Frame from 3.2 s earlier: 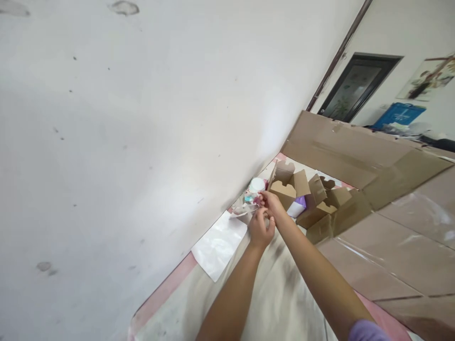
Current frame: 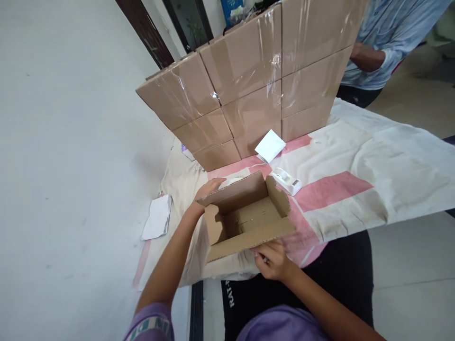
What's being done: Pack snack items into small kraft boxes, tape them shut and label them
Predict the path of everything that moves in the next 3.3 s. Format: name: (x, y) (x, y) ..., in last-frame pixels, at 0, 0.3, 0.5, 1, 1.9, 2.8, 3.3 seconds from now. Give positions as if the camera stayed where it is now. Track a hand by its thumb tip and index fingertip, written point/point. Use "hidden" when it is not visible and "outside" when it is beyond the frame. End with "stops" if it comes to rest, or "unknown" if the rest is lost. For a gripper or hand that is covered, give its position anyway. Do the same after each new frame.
pink and white wipes pack: hidden hidden (212, 168) (245, 201) (250, 206) (247, 209) (247, 209)
right hand: (257, 252)/(251, 255) (255, 251)/(248, 254) (256, 249)/(249, 252) (254, 245)/(247, 247) (252, 244)/(245, 245) stops

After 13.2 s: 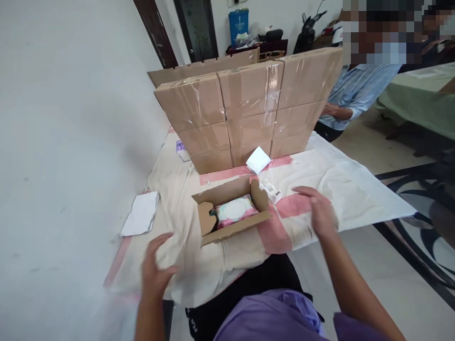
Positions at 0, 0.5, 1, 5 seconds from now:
small kraft box: (232, 210) (225, 207) (225, 211) (210, 199)
left hand: (196, 235)/(189, 220) (199, 213)/(182, 194) (213, 217)/(214, 203) unknown
right hand: (309, 197)/(295, 193) (251, 205)/(252, 182) (249, 200)/(242, 201) (283, 206)/(284, 202)

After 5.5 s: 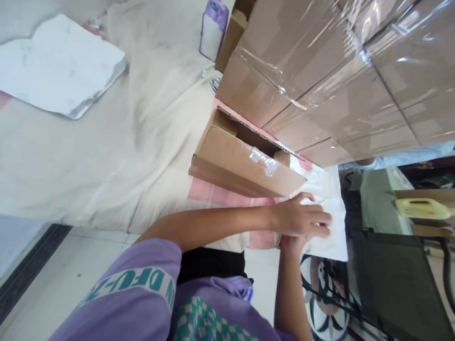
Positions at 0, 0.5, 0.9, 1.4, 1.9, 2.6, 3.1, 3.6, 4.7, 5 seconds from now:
small kraft box: (245, 159) (232, 146) (251, 156) (257, 155) (257, 157) (252, 155) (248, 154) (246, 139) stops
sheet of blue-bordered labels: hidden (301, 164) (301, 164) (301, 164) (301, 164) (301, 164) (301, 164) (301, 164) (326, 166) (321, 163)
strip of clear tape: hidden hidden (288, 137) (283, 153) (279, 152) (278, 147) (278, 146) hidden hidden hidden
left hand: (322, 227)/(326, 236) (327, 108)/(316, 122) (297, 135)/(294, 136) (284, 152)/(298, 115) (274, 155)/(279, 145) (278, 144)/(267, 141) (275, 148)/(272, 139) (326, 184)/(305, 171) (311, 192)/(318, 177) (302, 181)/(309, 161)
right hand: (300, 202)/(295, 202) (270, 171)/(267, 160) (276, 172)/(278, 155) (275, 173)/(288, 154) (275, 172)/(285, 158) (276, 171)/(286, 159) (279, 176)/(279, 161) unknown

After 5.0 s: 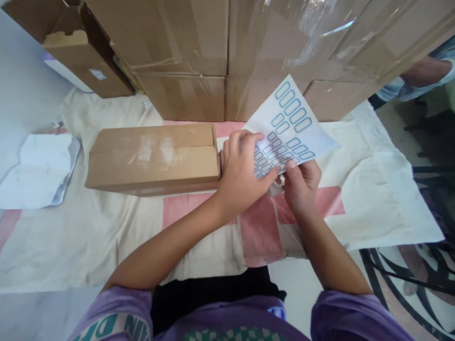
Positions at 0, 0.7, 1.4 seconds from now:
sheet of blue-bordered labels: (288, 131) (298, 140) (300, 142)
left hand: (274, 166)/(266, 138) (274, 159)/(275, 149) (269, 164)/(279, 150)
right hand: (290, 161)/(283, 159) (283, 159)/(278, 147) (285, 159)/(280, 148)

